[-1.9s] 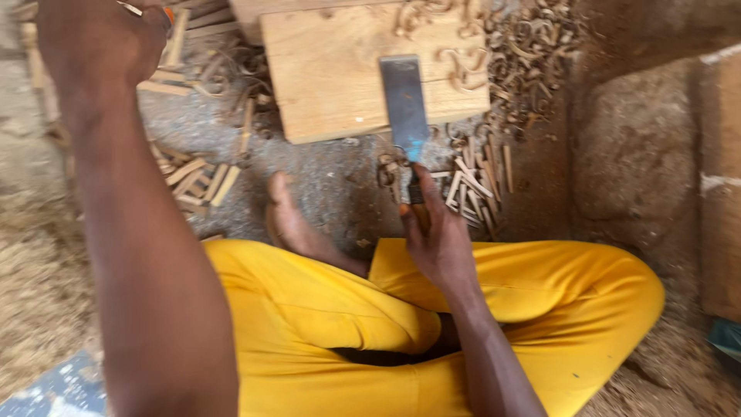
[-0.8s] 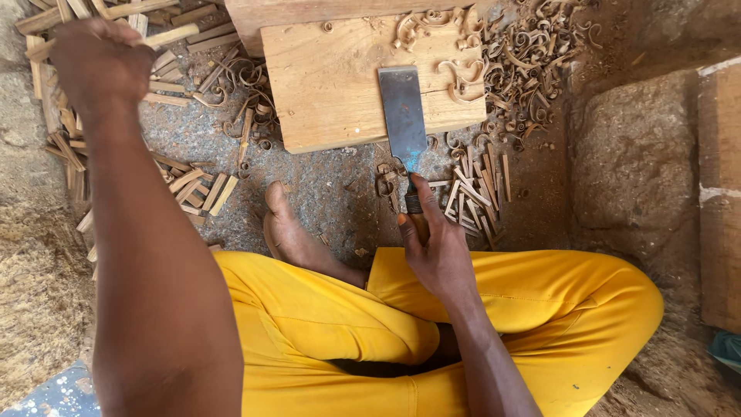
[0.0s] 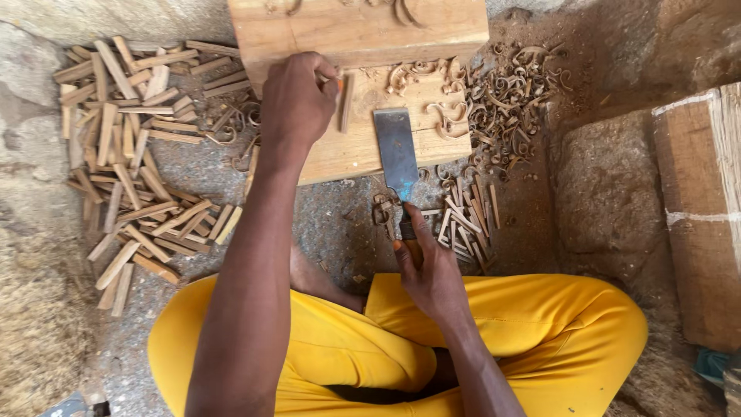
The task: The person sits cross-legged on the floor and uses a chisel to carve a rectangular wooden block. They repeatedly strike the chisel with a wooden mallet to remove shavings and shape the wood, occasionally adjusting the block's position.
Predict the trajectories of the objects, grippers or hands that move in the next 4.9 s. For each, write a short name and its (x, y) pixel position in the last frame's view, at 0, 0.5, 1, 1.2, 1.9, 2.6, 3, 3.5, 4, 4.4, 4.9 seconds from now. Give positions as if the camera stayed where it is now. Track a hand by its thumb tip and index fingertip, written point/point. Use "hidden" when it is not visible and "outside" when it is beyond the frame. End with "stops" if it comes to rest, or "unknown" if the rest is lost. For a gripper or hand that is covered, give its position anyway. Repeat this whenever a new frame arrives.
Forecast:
small thin wooden stick: (346, 102) (354, 104) (387, 87) (375, 69) (364, 93) (353, 103) (347, 102) (348, 93) (352, 87) (355, 89) (368, 110)
left hand: (329, 80)/(331, 72) (345, 123)/(338, 107) (382, 108)/(378, 88) (374, 87)/(368, 70) (346, 102)/(354, 89) (341, 118)/(352, 98) (337, 121)/(352, 96) (350, 130)/(350, 92) (345, 124)/(355, 99) (354, 116)/(368, 110) (368, 79)/(373, 89)

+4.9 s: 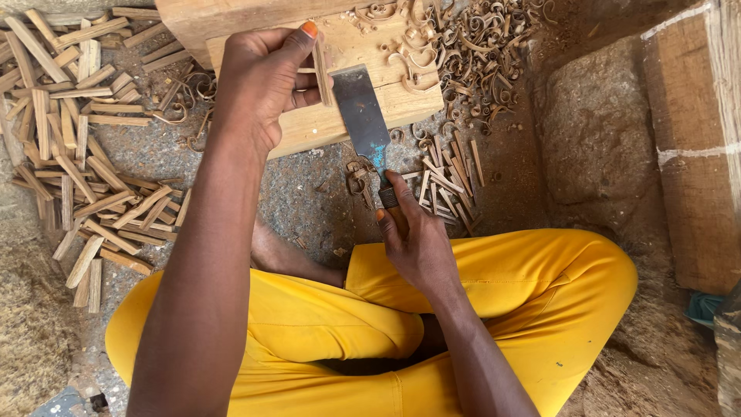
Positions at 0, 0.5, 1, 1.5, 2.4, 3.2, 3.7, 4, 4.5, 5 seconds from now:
wide flat chisel with wooden handle: (375, 151) (374, 150) (374, 147) (374, 148) (376, 149) (358, 165) (357, 166) (364, 165) (373, 159) (361, 155)
small thin wooden stick: (321, 70) (320, 71) (309, 58) (310, 53) (305, 50) (314, 51) (313, 51) (315, 50) (312, 47) (312, 43)
left hand: (313, 32)/(323, 45) (312, 37)/(315, 39) (298, 24)/(293, 19) (316, 92)/(326, 66) (308, 92)/(309, 71) (307, 83)/(306, 57) (307, 87)/(309, 56) (308, 97)/(315, 60) (309, 89)/(312, 59) (347, 167)/(348, 132)
right hand: (383, 216)/(394, 173) (380, 213)/(392, 167) (381, 213)/(392, 170) (380, 213)/(390, 169) (383, 215)/(394, 172) (370, 229)/(375, 189) (370, 229)/(374, 190) (378, 220)/(380, 191) (390, 208)/(393, 181) (376, 217)/(379, 183)

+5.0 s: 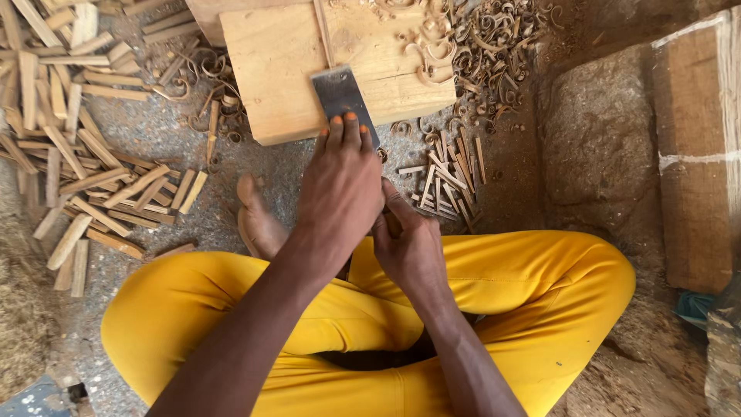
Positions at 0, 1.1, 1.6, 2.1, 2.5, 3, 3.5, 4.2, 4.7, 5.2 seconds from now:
wide flat chisel with wooden handle: (368, 148) (388, 158) (371, 155) (365, 155) (360, 150) (355, 134) (337, 85) (405, 131) (412, 122) (391, 154)
left hand: (354, 160)/(355, 125) (295, 94)/(322, 52) (312, 92)/(326, 58) (312, 94)/(323, 57) (312, 97)/(322, 53) (349, 124)/(349, 85) (333, 82)/(328, 31) (324, 85)/(338, 61) (323, 90)/(338, 60) (315, 85)/(345, 46)
right hand: (381, 211)/(385, 177) (390, 220)/(402, 186) (375, 217)/(384, 181) (372, 217)/(379, 182) (368, 208)/(371, 172) (366, 201)/(376, 154) (343, 138)/(343, 103) (404, 187)/(418, 153) (412, 179)/(419, 150) (394, 216)/(402, 185)

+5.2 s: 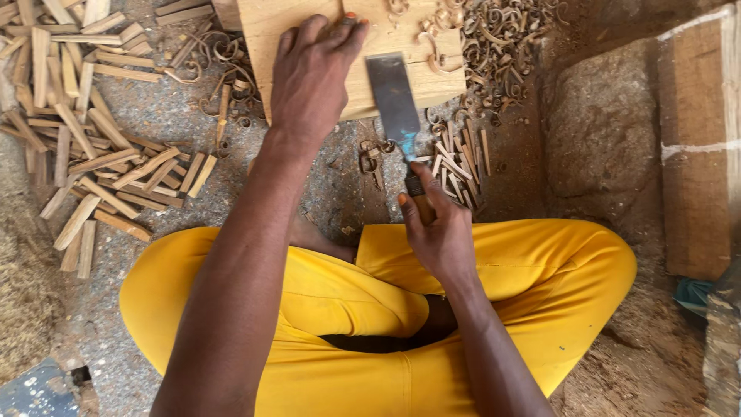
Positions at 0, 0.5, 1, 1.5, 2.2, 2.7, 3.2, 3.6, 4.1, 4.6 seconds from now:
wide flat chisel with wooden handle: (404, 137) (390, 139) (385, 136) (379, 128) (409, 78) (407, 129) (407, 125) (398, 135) (392, 133) (379, 119)
left hand: (327, 62)/(361, 23) (330, 71)/(356, 7) (328, 78)/(352, 6) (357, 101)/(363, 64) (345, 60)/(353, 27) (348, 73)/(360, 45) (345, 60)/(357, 37) (323, 57)/(356, 21) (331, 63)/(351, 11) (339, 102)/(358, 46)
right hand: (404, 200)/(414, 169) (395, 199)/(404, 164) (389, 191)/(394, 156) (382, 183)/(387, 146) (402, 142)/(416, 109) (407, 185)/(417, 153) (403, 185)/(417, 146) (399, 197)/(409, 160) (394, 196)/(404, 159) (387, 180)/(391, 140)

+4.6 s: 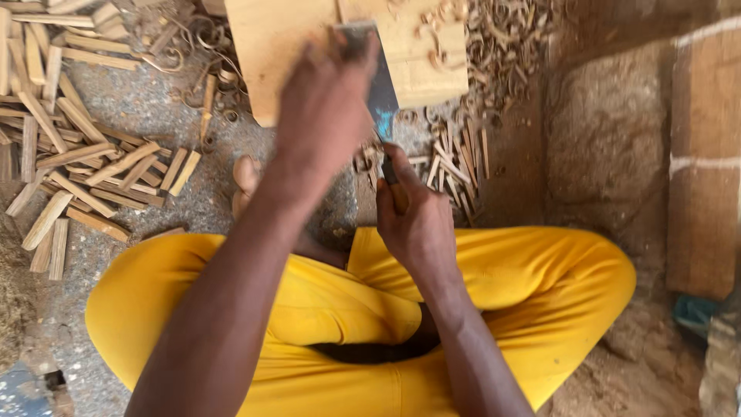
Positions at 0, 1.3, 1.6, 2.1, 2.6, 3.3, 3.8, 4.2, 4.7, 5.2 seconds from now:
wide flat chisel with wooden handle: (381, 118) (422, 125) (413, 128) (469, 100) (405, 129) (390, 135) (389, 134) (389, 133) (382, 132) (362, 97)
small thin wooden stick: (339, 8) outside outside (345, 2) hidden hidden hidden hidden hidden hidden
left hand: (338, 97)/(361, 37) (341, 51)/(357, 23) (341, 54)/(353, 26) (344, 61)/(362, 27) (330, 48)/outside (323, 53)/outside (324, 51)/(345, 4) (326, 53)/(346, 2) (323, 57)/outside (357, 95)/(372, 36)
right hand: (387, 184)/(393, 141) (416, 185)/(434, 149) (411, 191)/(424, 156) (451, 168)/(471, 134) (407, 198)/(417, 162) (394, 199)/(403, 162) (394, 202)/(404, 166) (394, 201)/(405, 165) (390, 197)/(393, 162) (370, 162)/(386, 130)

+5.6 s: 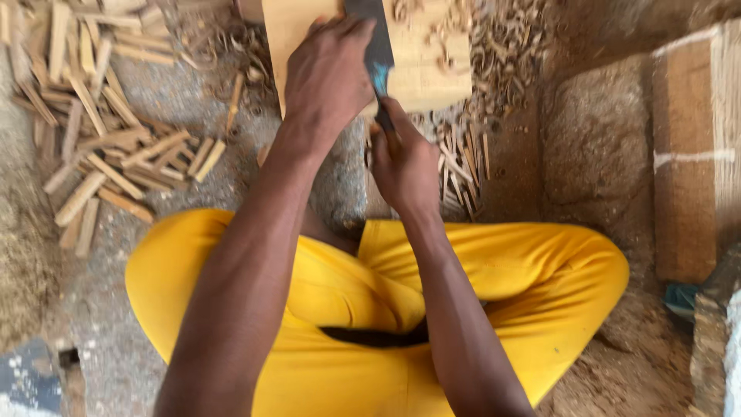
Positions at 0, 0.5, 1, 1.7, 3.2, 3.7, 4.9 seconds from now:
wide flat chisel with wooden handle: (377, 72) (416, 123) (397, 129) (394, 125) (387, 130) (389, 126) (387, 121)
left hand: (345, 68)/(363, 27) (328, 54)/(358, 17) (329, 51)/(359, 21) (334, 50)/(358, 23) (330, 52)/(355, 21) (330, 52)/(353, 21) (326, 52)/(353, 14)
right hand: (379, 126)/(385, 96) (415, 175)/(420, 154) (398, 188)/(407, 158) (396, 179)/(404, 149) (389, 180)/(397, 151) (393, 181)/(396, 153) (392, 177)/(397, 146)

